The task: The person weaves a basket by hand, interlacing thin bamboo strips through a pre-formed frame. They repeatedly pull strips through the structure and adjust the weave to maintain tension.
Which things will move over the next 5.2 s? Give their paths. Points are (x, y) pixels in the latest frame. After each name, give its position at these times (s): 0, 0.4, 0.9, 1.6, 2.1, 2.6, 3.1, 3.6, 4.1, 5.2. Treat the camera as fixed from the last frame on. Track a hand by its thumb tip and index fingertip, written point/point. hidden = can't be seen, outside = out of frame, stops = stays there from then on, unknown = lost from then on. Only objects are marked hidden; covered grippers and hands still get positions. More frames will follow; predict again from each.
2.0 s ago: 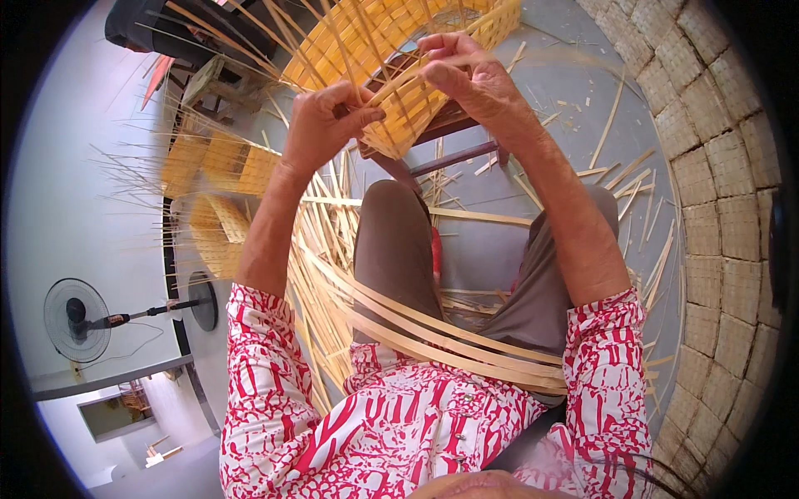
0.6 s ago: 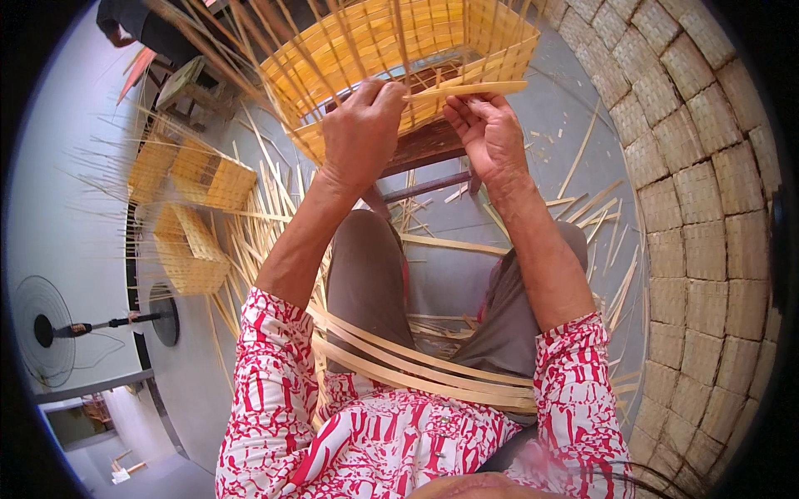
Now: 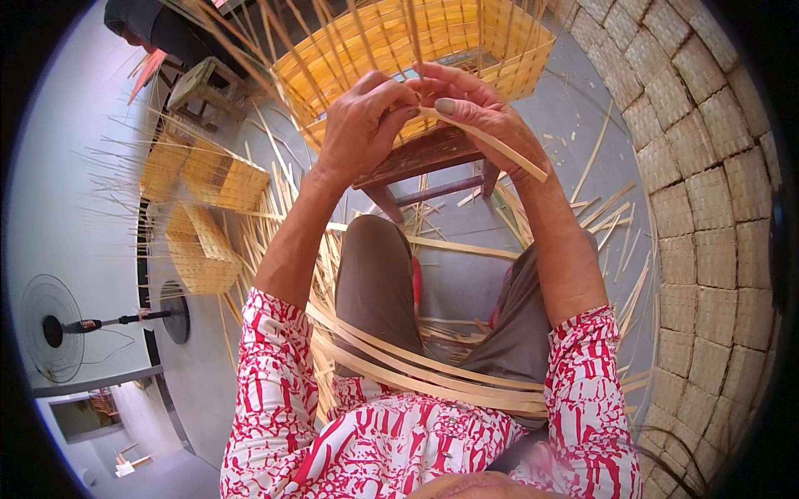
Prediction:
large unfinished yellow woven basket: (409, 69) (414, 63) (414, 73) (411, 67) (415, 54) (397, 48) (404, 52) (396, 74) (396, 81) (397, 95)
thin bamboo weaving strip: (427, 112) (433, 106) (425, 86) (447, 76) (445, 87) (443, 75) (438, 62) (443, 76) (443, 73) (446, 89)
left hand: (413, 108)/(407, 101) (418, 101)/(414, 97) (411, 84)/(403, 83) (434, 77)/(425, 72) (438, 84)/(430, 77) (441, 79)/(435, 72) (431, 61)/(422, 62) (431, 78)/(421, 75) (424, 75)/(418, 69) (420, 94)/(422, 86)
right hand: (444, 95)/(422, 71) (466, 80)/(455, 79) (468, 84)/(461, 80) (489, 78)/(482, 75) (488, 79)/(482, 63) (472, 73)/(458, 60) (479, 67)/(473, 65) (486, 63)/(486, 47) (479, 68)/(481, 59) (487, 75)/(491, 75)

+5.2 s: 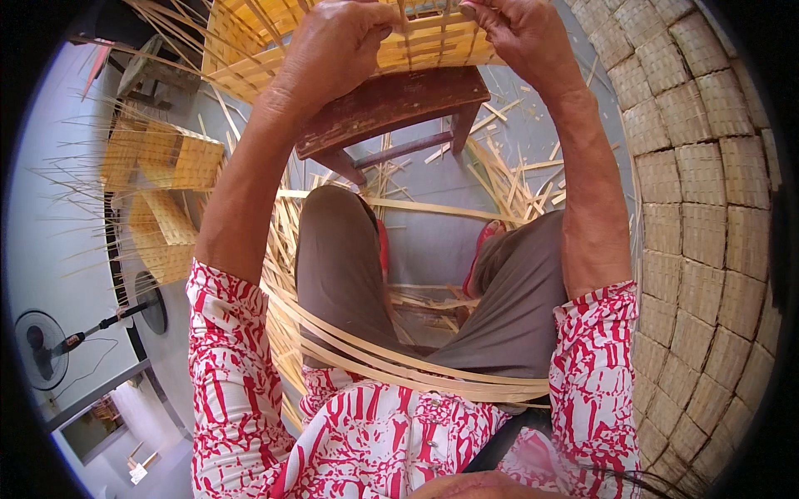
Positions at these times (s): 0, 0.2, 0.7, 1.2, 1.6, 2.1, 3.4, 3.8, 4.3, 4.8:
large unfinished yellow woven basket: (362, 31) (368, 26) outside stops
bunch of long bamboo strips: (399, 369) (399, 369) (399, 369) (341, 260) (325, 240) (355, 220) (343, 201) (338, 206) (329, 195) (334, 198)
left hand: (389, 28)/(392, 20) (405, 14)/(410, 15) (320, 187)/(319, 178) (279, 218)/(283, 212) (234, 206)/(236, 199) (251, 209)/(251, 207) (313, 314)/(313, 310) (298, 318)/(299, 316) (279, 334)/(274, 331) (270, 336)/(262, 333)
right hand: (472, 6)/(476, 9) (481, 4)/(484, 1) (498, 28)/(488, 24) (373, 256)/(386, 263) (404, 236)/(414, 242) (414, 243)/(416, 241) (412, 230)/(421, 230) (414, 229)/(424, 231) (407, 221)/(420, 224) (423, 209)/(434, 213)

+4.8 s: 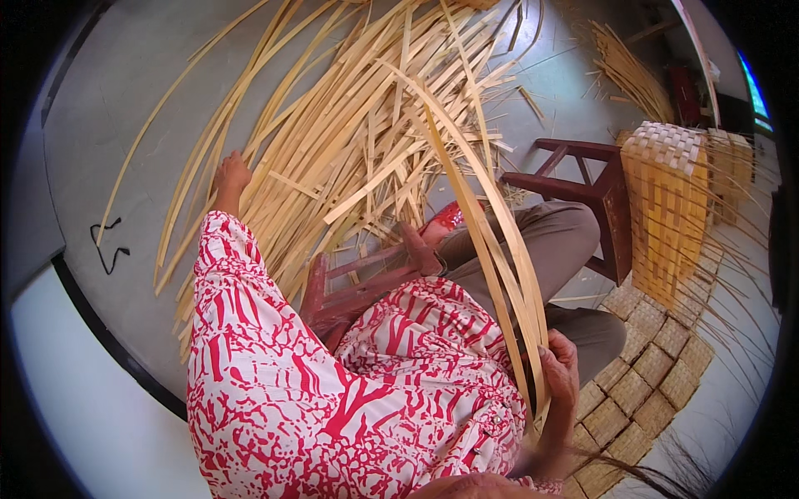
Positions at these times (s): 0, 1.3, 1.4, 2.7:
bunch of long bamboo strips: (493, 231) (492, 344) stops
long flat bamboo strip: (243, 152) (634, 388) (632, 388) (631, 301)
left hand: (240, 167)/(234, 155) (632, 385)/(643, 392) (625, 380)/(637, 385) (530, 64)/(526, 51)
right hand: (538, 346)/(533, 346) (620, 419)/(639, 381) (623, 417)/(638, 382) (641, 364)/(643, 355)

